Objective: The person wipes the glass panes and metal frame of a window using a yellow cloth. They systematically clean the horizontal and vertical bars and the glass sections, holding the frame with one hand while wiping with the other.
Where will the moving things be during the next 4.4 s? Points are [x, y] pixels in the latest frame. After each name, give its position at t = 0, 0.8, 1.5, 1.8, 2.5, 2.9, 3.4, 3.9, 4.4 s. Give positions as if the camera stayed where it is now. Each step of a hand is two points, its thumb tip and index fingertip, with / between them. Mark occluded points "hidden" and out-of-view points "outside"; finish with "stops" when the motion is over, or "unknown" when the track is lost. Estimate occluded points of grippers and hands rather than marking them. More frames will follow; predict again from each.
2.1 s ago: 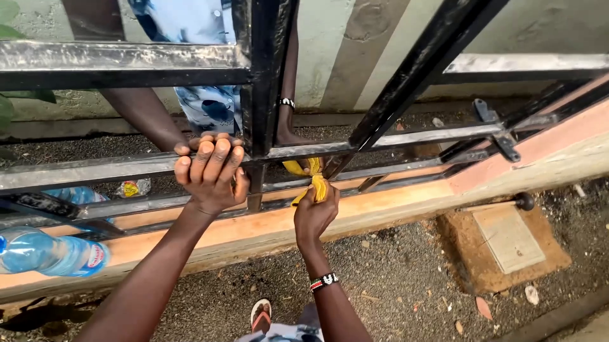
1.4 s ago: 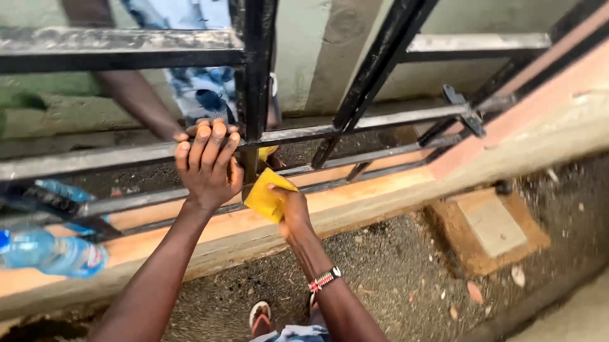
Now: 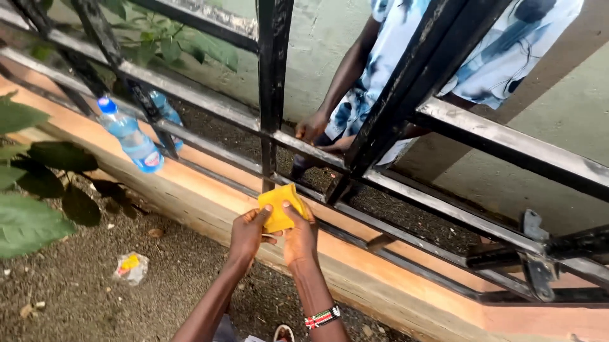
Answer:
yellow cloth: [281, 207] [268, 168] [247, 167] [258, 195] [250, 172] [260, 178] [322, 200] [317, 201] [310, 195]
left hand: [269, 204]/[271, 214] [244, 171]/[252, 162] [249, 184]/[252, 176] [245, 186]/[250, 175] [239, 140]/[244, 128] stops
right hand: [279, 202]/[290, 194] [267, 170]/[273, 159] [250, 162]/[262, 154] [268, 188]/[276, 190] [260, 159]/[270, 161] [271, 162]/[276, 163] [328, 191]/[326, 190] [317, 192]/[329, 196] [312, 192]/[316, 186]

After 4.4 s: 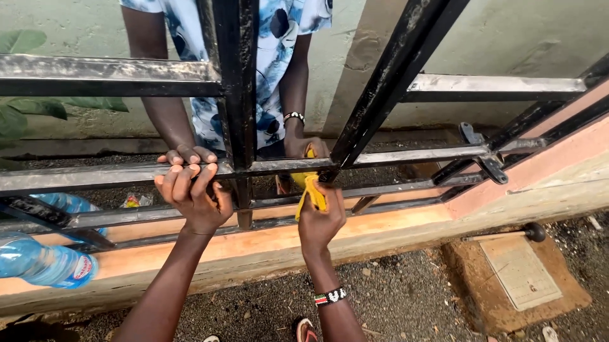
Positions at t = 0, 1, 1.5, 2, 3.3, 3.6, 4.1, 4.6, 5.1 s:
yellow cloth: [312, 194] [277, 196] [259, 210] [263, 247] [340, 204] [350, 188] [345, 194] [329, 207] [311, 204]
right hand: [310, 190]/[315, 183] [273, 196]/[275, 186] [259, 219]/[256, 204] [258, 240]/[259, 221] [338, 201]/[352, 196] [345, 179]/[357, 173] [346, 190]/[351, 179] [328, 210]/[332, 199] [306, 206]/[312, 201]

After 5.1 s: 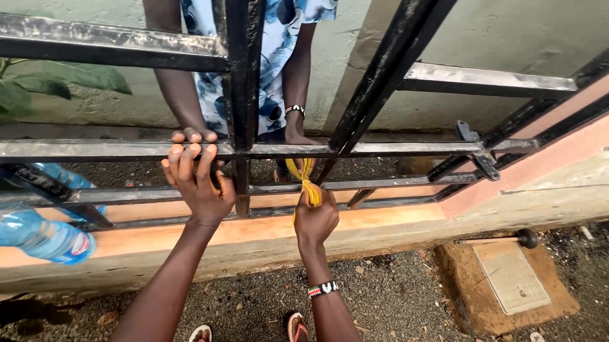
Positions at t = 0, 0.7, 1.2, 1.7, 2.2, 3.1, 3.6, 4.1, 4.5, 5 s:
yellow cloth: [310, 193] [270, 193] [262, 224] [349, 157] [276, 164] [260, 199] [181, 157] [235, 136] [230, 107] [222, 130]
left hand: [217, 168]/[213, 148] [219, 168]/[217, 147] [220, 169]/[218, 148] [217, 185]/[213, 152] [203, 169]/[188, 149] [240, 245]/[223, 205] [186, 173]/[171, 149] [239, 147]/[218, 118] [233, 121]/[215, 90] [226, 137]/[215, 118]
right hand: [305, 194]/[311, 189] [266, 189]/[272, 180] [252, 218]/[258, 207] [342, 153]/[348, 144] [271, 169]/[274, 148] [269, 203]/[273, 196] [327, 138]/[368, 129] [340, 131]/[367, 112] [341, 133]/[364, 113] [340, 138]/[359, 117]

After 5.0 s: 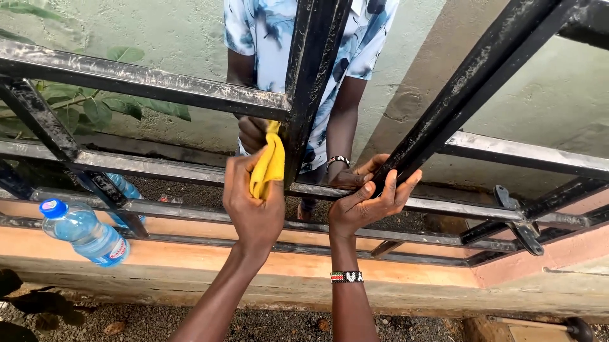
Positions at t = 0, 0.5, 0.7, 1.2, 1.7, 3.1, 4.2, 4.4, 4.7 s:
yellow cloth: [268, 166] [266, 174] [261, 155] [261, 183] [217, 184] [222, 187] [208, 187] [132, 180] [203, 185]
left hand: [271, 172]/[265, 155] [271, 180]/[264, 157] [268, 168]/[261, 143] [260, 198]/[256, 169] [223, 198]/[212, 176] [227, 196]/[217, 180] [210, 197]/[202, 184] [140, 185]/[132, 178] [208, 190]/[198, 186]

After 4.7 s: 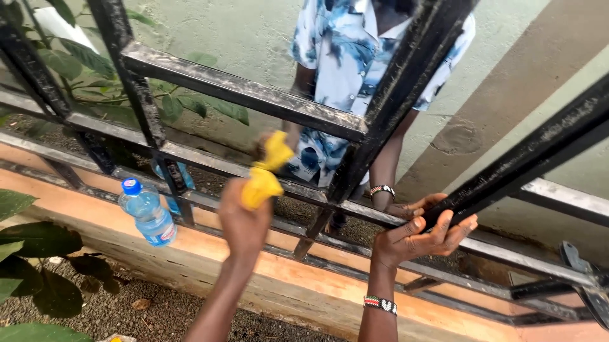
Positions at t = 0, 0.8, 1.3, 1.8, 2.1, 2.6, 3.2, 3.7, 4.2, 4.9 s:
yellow cloth: [260, 188] [262, 165] [239, 159] [294, 174] [231, 147] [296, 168] [224, 141] [309, 168] [311, 166] [328, 170]
left hand: [263, 193]/[256, 188] [267, 171]/[247, 159] [250, 157]/[235, 150] [300, 171]/[294, 171] [224, 152]/[227, 154] [292, 169]/[280, 164] [236, 137]/[216, 138] [313, 172]/[304, 162] [322, 174]/[303, 154] [326, 174]/[329, 152]
right hand: [423, 222]/[451, 210] [421, 220]/[446, 210] [419, 219]/[441, 208] [400, 175]/[436, 163] [398, 163]/[429, 138] [386, 168]/[447, 152] [388, 169]/[447, 156] [388, 171]/[443, 157] stops

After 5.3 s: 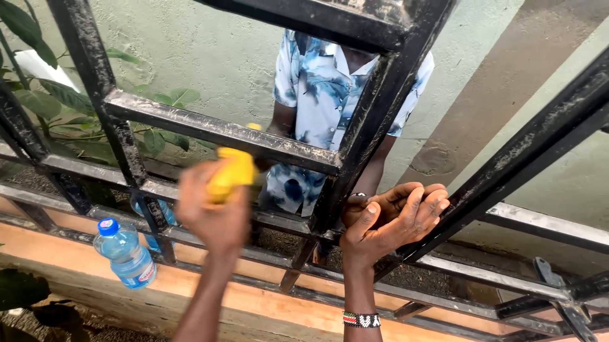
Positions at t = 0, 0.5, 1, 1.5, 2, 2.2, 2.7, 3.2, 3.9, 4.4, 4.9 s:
yellow cloth: [231, 173] [134, 161] [148, 181] [176, 193] [173, 194] [199, 199] [293, 220] [170, 187] [140, 162] [181, 158] [273, 184]
left hand: [235, 172]/[222, 160] [145, 162]/[131, 149] [155, 176]/[138, 170] [183, 184]/[164, 184] [177, 188]/[159, 194] [205, 198]/[187, 200] [297, 224]/[283, 216] [181, 183]/[150, 174] [147, 153]/[139, 155] [181, 166]/[174, 146] [271, 188]/[269, 183]

